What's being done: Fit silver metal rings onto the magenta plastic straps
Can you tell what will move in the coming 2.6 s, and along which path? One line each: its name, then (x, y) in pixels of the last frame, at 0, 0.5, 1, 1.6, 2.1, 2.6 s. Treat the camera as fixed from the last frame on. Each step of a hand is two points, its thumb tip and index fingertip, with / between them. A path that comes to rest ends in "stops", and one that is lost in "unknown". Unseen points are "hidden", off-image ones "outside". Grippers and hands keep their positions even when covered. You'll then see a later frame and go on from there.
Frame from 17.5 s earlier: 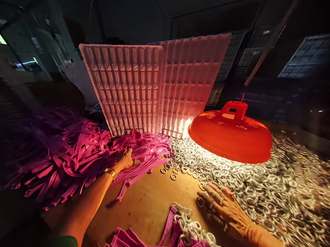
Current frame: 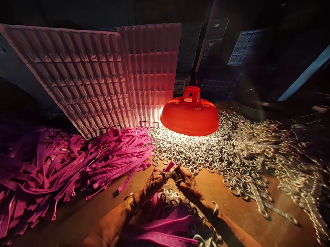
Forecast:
bunch of magenta plastic straps: hidden (155, 202) (155, 197) (159, 196) (157, 205) (156, 202)
silver metal ring: hidden hidden (182, 169) (176, 172) (177, 177) (172, 176)
right hand: (175, 175)/(175, 177) (172, 180)/(168, 181) (180, 168)/(181, 169) (175, 172)/(175, 176) (180, 181)/(180, 182) (172, 179)/(172, 176)

